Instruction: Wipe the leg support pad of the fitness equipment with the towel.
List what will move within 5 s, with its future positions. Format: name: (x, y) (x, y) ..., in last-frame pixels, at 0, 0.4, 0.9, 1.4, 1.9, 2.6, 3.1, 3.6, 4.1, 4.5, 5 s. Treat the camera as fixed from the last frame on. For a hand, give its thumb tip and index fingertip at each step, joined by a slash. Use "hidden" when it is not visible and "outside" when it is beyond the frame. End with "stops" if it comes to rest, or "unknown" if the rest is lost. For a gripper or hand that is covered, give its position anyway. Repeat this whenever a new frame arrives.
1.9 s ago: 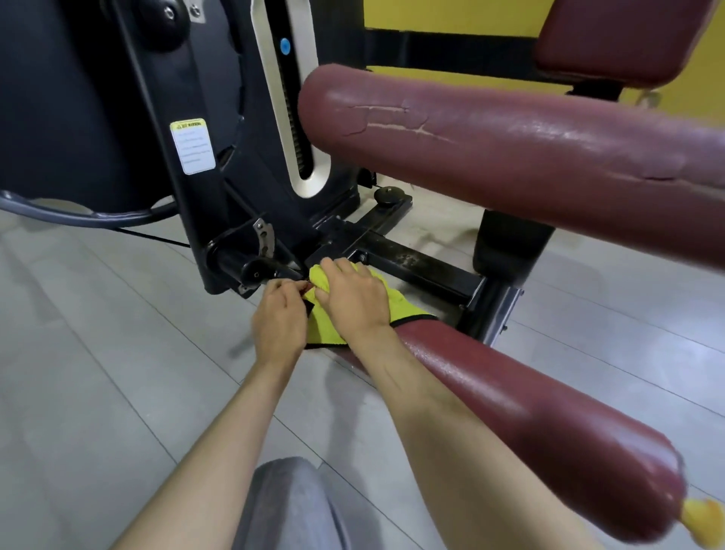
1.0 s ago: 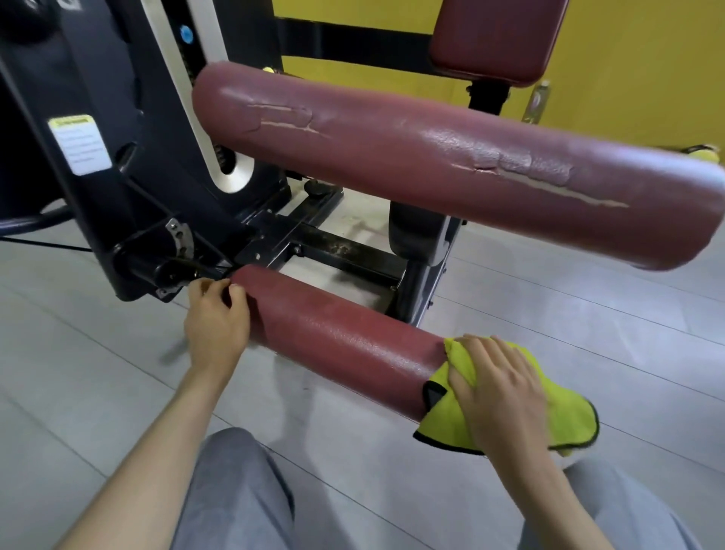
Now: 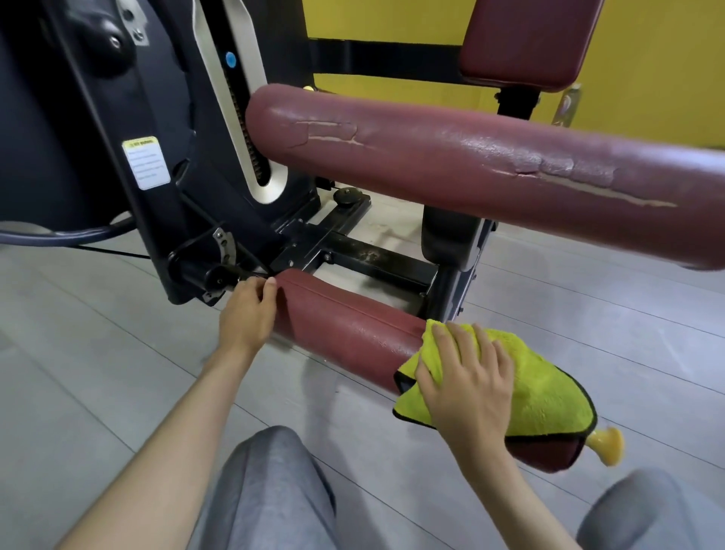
yellow-green towel with black trim: (498, 383) (395, 334) (542, 417) (451, 364) (521, 392) (337, 314) (344, 309) (308, 297) (457, 365) (518, 388) (422, 321)
left hand: (269, 279)/(272, 288) (269, 279)/(270, 299) (268, 289)/(273, 297) (259, 294)/(270, 291) (257, 290)/(274, 303) (257, 293)/(273, 289) (253, 290)/(274, 285) (251, 287)/(277, 288) (258, 297)/(271, 290) (276, 303)/(278, 299) (280, 299)/(273, 296)
right hand: (431, 359)/(442, 333) (353, 307)/(365, 305) (520, 380)/(524, 368) (414, 332)/(417, 319) (463, 350)/(468, 337) (303, 300)/(313, 284) (300, 295)/(315, 288) (269, 277)/(280, 266) (430, 355)/(431, 329) (468, 340)/(477, 343) (406, 302)/(415, 315)

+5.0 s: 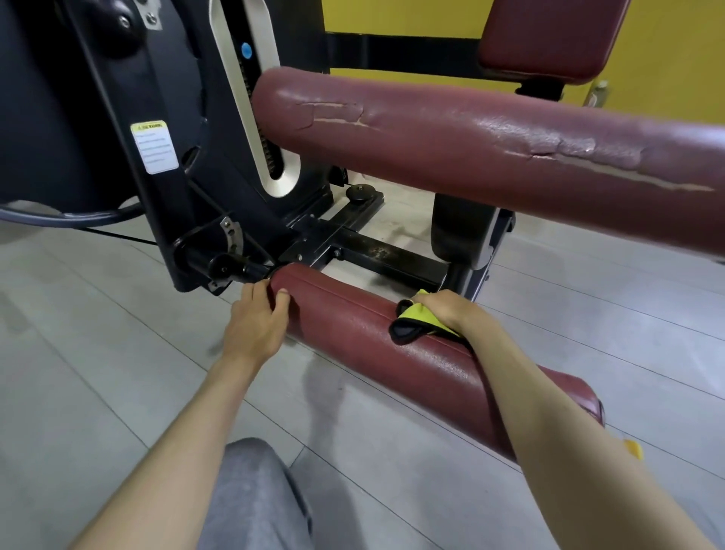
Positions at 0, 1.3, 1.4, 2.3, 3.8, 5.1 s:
yellow-green towel with black trim: (428, 318) (477, 369) (526, 386) (473, 370) (400, 338) (344, 297)
left hand: (282, 288)/(277, 286) (344, 322)/(359, 300) (344, 322)/(358, 300) (348, 316)/(360, 303) (253, 296)/(251, 279) (261, 297)/(267, 289)
right hand: (413, 297)/(421, 311) (441, 332)/(457, 328) (494, 351)/(509, 349) (449, 332)/(463, 333) (350, 343)/(379, 294) (297, 280)/(317, 264)

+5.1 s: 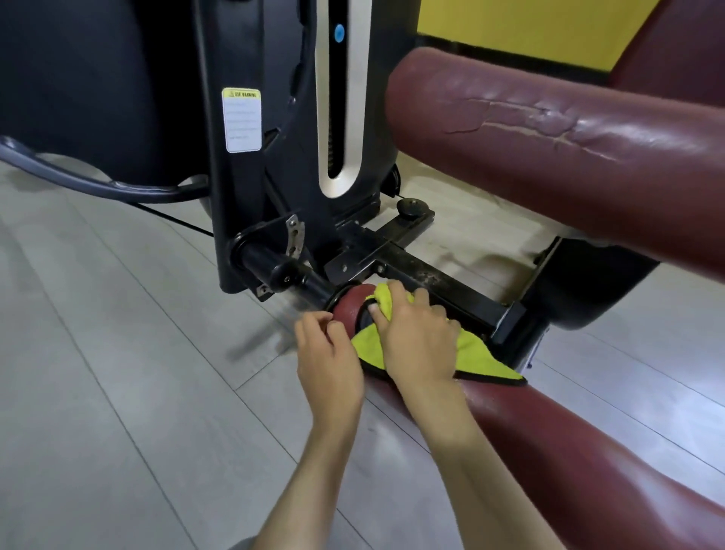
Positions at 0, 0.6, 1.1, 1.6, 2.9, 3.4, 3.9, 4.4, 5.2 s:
yellow-green towel with black trim: (426, 342) (444, 370) (577, 458) (529, 403) outside (546, 437) outside (503, 401) (493, 397)
left hand: (329, 326)/(338, 317) (371, 335)/(358, 313) (467, 365)/(474, 365) (466, 368)/(466, 370) (434, 375)/(465, 368) (428, 389)/(462, 368) (433, 381)/(462, 363) (351, 350)/(351, 312) (350, 352)/(345, 310)
right hand: (373, 310)/(395, 293) (436, 343)/(446, 323) (555, 420)/(565, 404) (527, 369)/(533, 371) outside (495, 394)/(508, 370) (696, 541)/(689, 495) (439, 375)/(462, 353) (444, 373)/(463, 350)

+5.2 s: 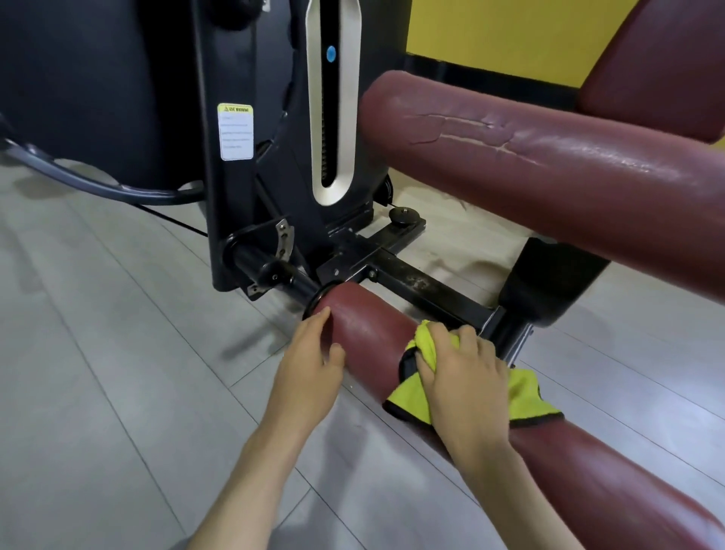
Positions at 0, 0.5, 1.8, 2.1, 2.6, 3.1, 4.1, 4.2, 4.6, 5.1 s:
yellow-green towel with black trim: (462, 383) (356, 304) (480, 401) (481, 408) (595, 491) (540, 438) (463, 379) (433, 354) (365, 309) (403, 350)
left hand: (332, 341)/(328, 304) (298, 324)/(309, 307) (347, 315)/(365, 310) (376, 320)/(392, 317) (399, 328)/(415, 330) (389, 329)/(405, 330) (314, 325)/(322, 302) (301, 331)/(314, 306) (308, 337)/(327, 320) (324, 340)/(343, 333)
right hand: (419, 362)/(436, 341) (322, 283)/(336, 270) (447, 370)/(469, 362) (442, 389)/(467, 366) (569, 454)/(576, 426) (479, 390)/(495, 376) (416, 338)/(436, 324) (388, 315)/(408, 300) (345, 286)/(356, 276) (389, 330)/(393, 308)

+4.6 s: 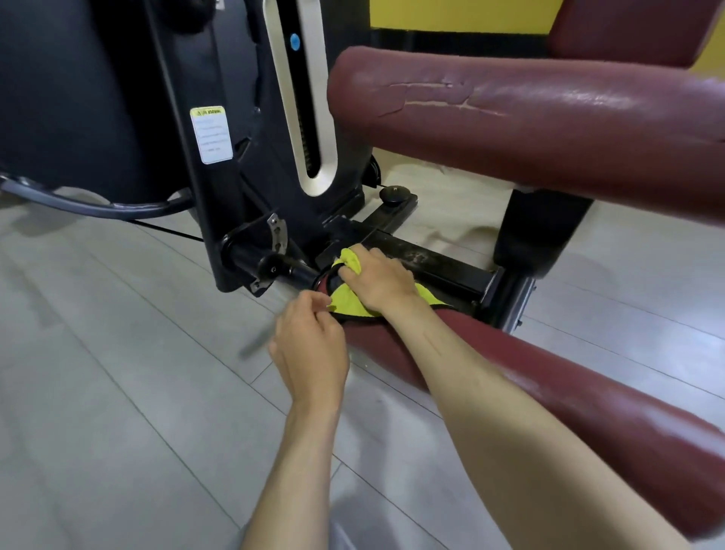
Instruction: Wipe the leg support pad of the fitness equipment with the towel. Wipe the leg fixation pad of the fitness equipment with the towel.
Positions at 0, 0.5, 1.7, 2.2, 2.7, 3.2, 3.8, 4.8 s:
yellow-green towel with black trim: (365, 287) (405, 318) (581, 513) hidden hidden hidden hidden outside
left hand: (313, 319)/(328, 300) (327, 319)/(345, 310) (362, 391)/(380, 391) unknown
right hand: (341, 267)/(351, 257) (389, 301)/(390, 281) (563, 463)/(534, 430) unknown

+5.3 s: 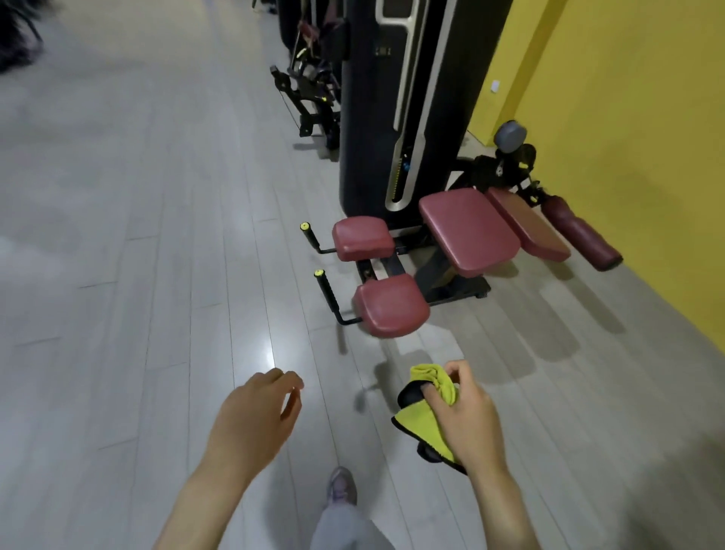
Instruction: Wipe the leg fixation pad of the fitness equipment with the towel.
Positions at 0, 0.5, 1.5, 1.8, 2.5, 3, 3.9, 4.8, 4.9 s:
yellow-green towel with black trim: (428, 413) (362, 287) (387, 266) (392, 282) (379, 318) (423, 307) (416, 295) (410, 284) (405, 282)
left hand: (291, 399)/(300, 394) (276, 272)/(281, 272) (340, 219)/(340, 226) (359, 234)/(362, 238) (365, 274)/(369, 278) (379, 270)/(382, 274) (367, 277)/(376, 277) (365, 267)/(367, 268) (365, 263)/(365, 265)
right hand: (427, 387)/(447, 385) (367, 269)/(380, 269) (392, 264)/(401, 260) (395, 281)/(405, 276) (361, 312)/(376, 309) (421, 296)/(429, 301) (412, 285)/(422, 285) (398, 274)/(405, 274) (388, 277)/(396, 273)

